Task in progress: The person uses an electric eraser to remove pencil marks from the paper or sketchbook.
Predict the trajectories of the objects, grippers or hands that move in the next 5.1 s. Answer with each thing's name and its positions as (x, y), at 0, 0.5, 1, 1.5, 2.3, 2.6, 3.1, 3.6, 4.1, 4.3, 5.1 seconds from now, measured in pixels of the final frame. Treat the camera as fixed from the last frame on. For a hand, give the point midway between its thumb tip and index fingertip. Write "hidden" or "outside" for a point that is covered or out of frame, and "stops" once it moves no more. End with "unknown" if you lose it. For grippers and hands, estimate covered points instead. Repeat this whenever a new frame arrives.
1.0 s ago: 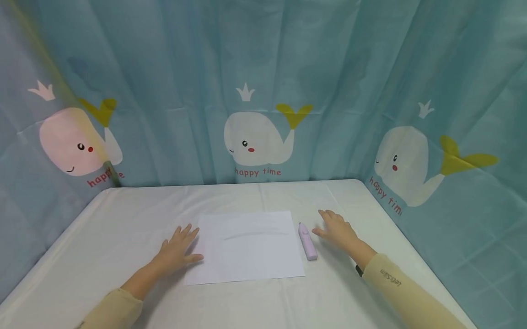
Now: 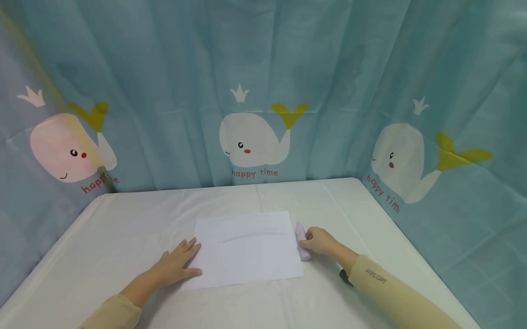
lilac electric eraser: (302, 242) (307, 226) (301, 218) (307, 218) stops
right hand: (299, 245) (302, 230) (300, 219) (305, 211) (290, 222) (292, 228) stops

